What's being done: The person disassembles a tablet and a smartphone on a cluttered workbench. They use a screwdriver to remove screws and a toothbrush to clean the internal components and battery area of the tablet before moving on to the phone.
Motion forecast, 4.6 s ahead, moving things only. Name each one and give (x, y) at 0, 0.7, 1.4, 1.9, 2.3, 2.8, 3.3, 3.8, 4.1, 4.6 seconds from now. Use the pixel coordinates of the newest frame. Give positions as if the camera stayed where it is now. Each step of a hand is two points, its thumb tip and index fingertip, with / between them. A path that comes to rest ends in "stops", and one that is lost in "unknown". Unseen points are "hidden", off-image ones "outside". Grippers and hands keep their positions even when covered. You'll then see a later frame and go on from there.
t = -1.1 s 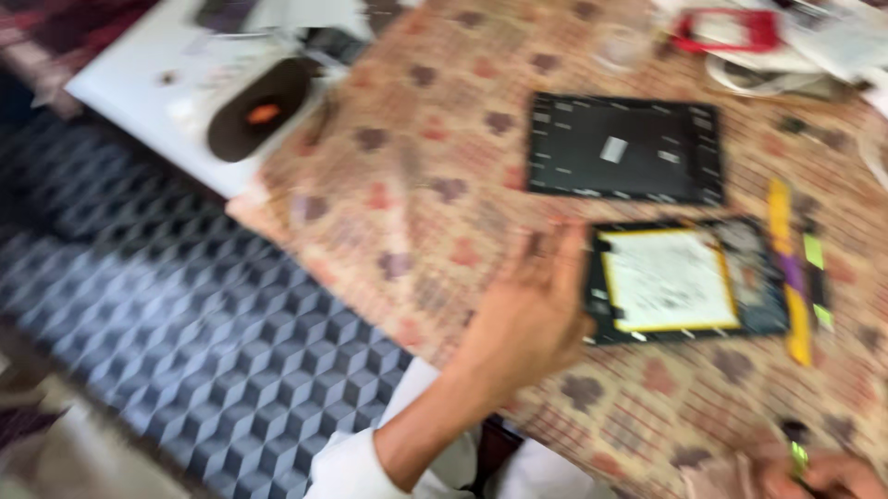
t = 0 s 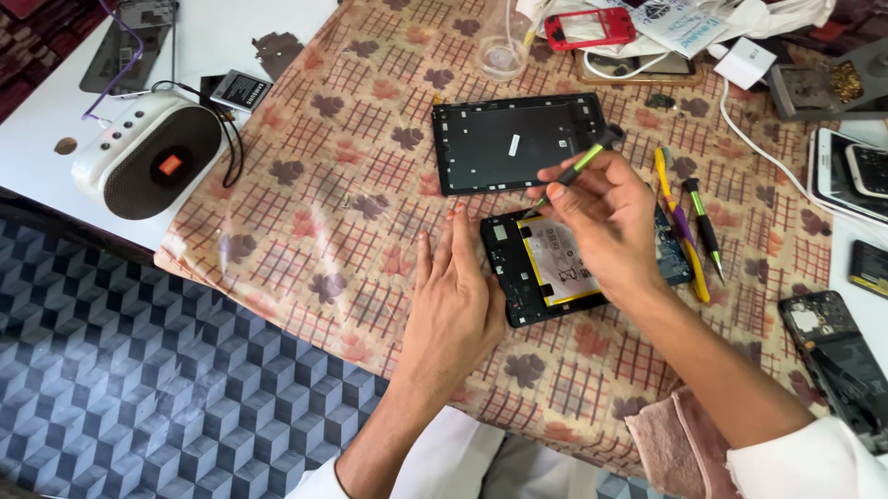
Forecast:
green and black screwdriver: (569, 176) (562, 202) (544, 227) (555, 202) (551, 210) (539, 229) (536, 238) (529, 257) (545, 245) (569, 199)
left hand: (492, 280)/(453, 208) (462, 283)/(435, 218) (474, 303)/(475, 230) (464, 292)/(447, 210) (463, 291)/(454, 219) (468, 286)/(462, 223) (473, 287)/(463, 224) (475, 283)/(465, 226) (475, 283)/(466, 225) (537, 330)/(479, 221)
right hand: (552, 187)/(564, 169) (554, 206)/(560, 198) (530, 243)/(539, 228) (549, 206)/(559, 195) (538, 219)/(548, 205) (519, 246)/(529, 232) (522, 255)/(530, 245) (516, 281)/(523, 259) (527, 259)/(532, 243) (564, 191)/(563, 185)

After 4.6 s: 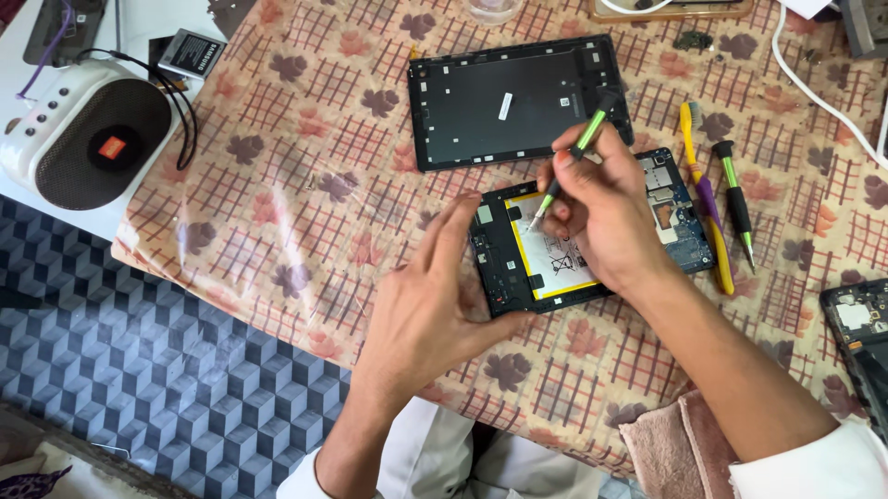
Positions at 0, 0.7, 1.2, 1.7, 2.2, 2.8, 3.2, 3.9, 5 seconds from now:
green and black screwdriver: (568, 169) (578, 170) (767, 90) (881, 14) (766, 194) (801, 194) stops
yellow and purple toothbrush: (705, 197) (705, 197) (705, 197) (705, 197) (705, 197) outside outside outside (633, 204)
opened tablet with exposed battery: (586, 236) (586, 237) (586, 237) (586, 237) (586, 237) (597, 235) (604, 202) (594, 159) (566, 231)
black tablet back cover: (518, 103) (518, 103) (528, 76) (492, 76) (524, 108) (494, 90) stops
left hand: (525, 321)/(459, 198) (465, 228)/(457, 186) (397, 95)/(410, 85) (375, 66)/(381, 65) (427, 144)/(437, 127) (605, 332)/(573, 156) (624, 275)/(593, 134) (573, 235)/(536, 153) (510, 310)/(458, 174)
right hand: (562, 159)/(561, 151) (577, 139)/(564, 146) (790, 57)/(776, 55) outside (765, 205)/(773, 172) (819, 251)/(812, 203) outside (840, 422)/(882, 391) (644, 228)/(640, 207)

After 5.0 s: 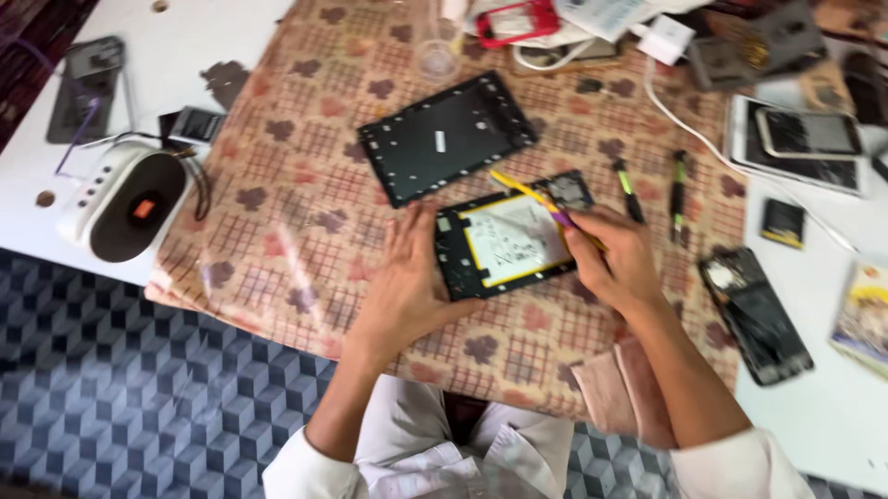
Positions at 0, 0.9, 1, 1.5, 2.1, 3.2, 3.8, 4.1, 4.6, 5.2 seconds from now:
yellow and purple toothbrush: (558, 213) (571, 219) (574, 214) (496, 240) (508, 245) (483, 249) (490, 250) (522, 221) stops
left hand: (481, 305)/(427, 204) (432, 263)/(392, 227) (468, 276)/(404, 207) (480, 314)/(408, 199) (481, 318)/(410, 203) (475, 310)/(403, 199) (470, 313)/(423, 206) (471, 316)/(410, 203) (472, 316)/(402, 202) (474, 314)/(401, 200)
right hand: (572, 230)/(568, 214) (587, 231)/(588, 221) (588, 227)/(588, 213) (524, 263)/(509, 241) (532, 265)/(519, 251) (504, 268)/(495, 243) (504, 266)/(491, 242) (532, 236)/(526, 222) (532, 243)/(523, 243) (534, 238)/(526, 228)

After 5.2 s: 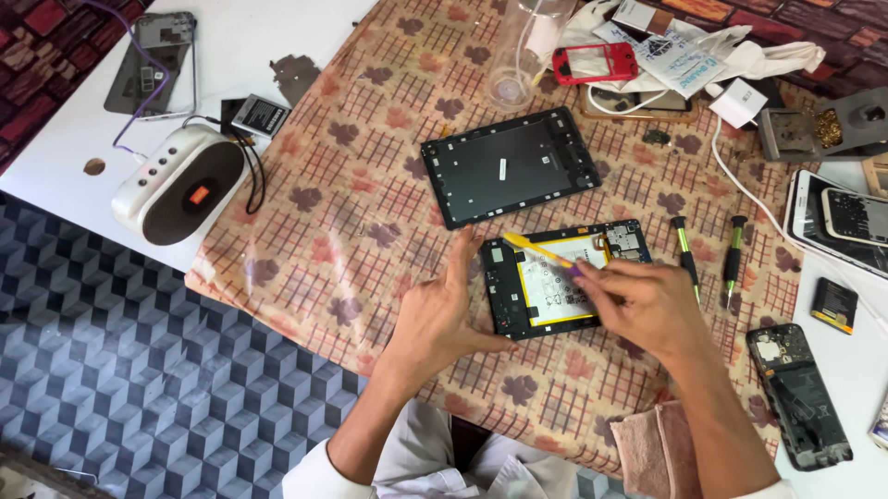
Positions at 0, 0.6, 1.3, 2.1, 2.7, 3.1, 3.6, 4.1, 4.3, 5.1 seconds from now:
yellow and purple toothbrush: (573, 269) (555, 285) (563, 280) (555, 297) (564, 293) (561, 305) (568, 277) (562, 293) (573, 294) (549, 300)
right hand: (581, 282)/(573, 271) (575, 298)/(567, 288) (578, 292)/(576, 271) (576, 310)/(569, 297) (578, 311)/(568, 296) (566, 326)/(559, 312) (584, 290)/(582, 273) (575, 310)/(568, 306) (577, 309)/(572, 301) (571, 315)/(562, 302)

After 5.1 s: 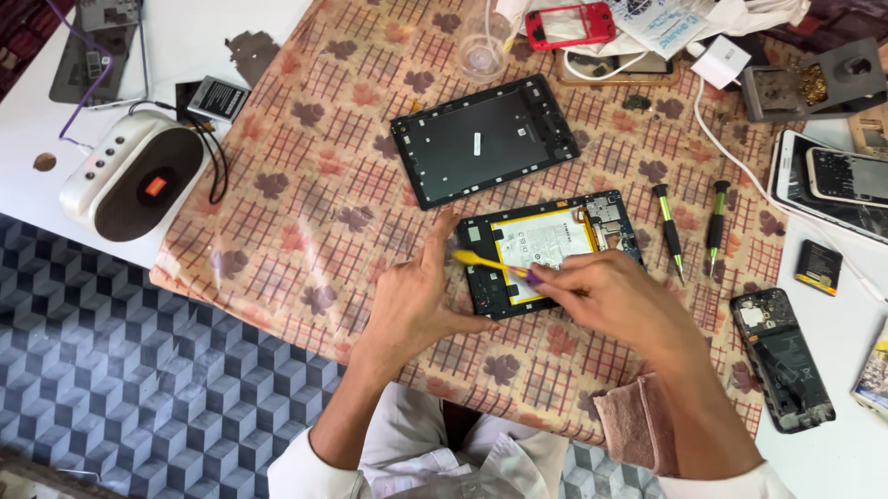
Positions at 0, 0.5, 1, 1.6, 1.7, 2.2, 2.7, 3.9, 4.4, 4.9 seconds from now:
yellow and purple toothbrush: (531, 276) (551, 306) (553, 292) (566, 288) (555, 273) (552, 296) (570, 309) (562, 302) (578, 314) (534, 250)
left hand: (490, 326)/(442, 204) (489, 328)/(442, 207) (488, 329)/(442, 206) (490, 330)/(441, 205) (488, 331)/(443, 206) (474, 329)/(452, 210) (476, 322)/(447, 213) (460, 278)/(450, 214) stops
right hand: (554, 289)/(545, 277) (558, 321)/(558, 320) (554, 311)/(548, 298) (571, 309)/(572, 302) (574, 292)/(567, 278) (573, 316)/(572, 308) (579, 323)/(569, 309) (582, 317)/(575, 313) (583, 331)/(575, 313) (547, 269)/(543, 270)

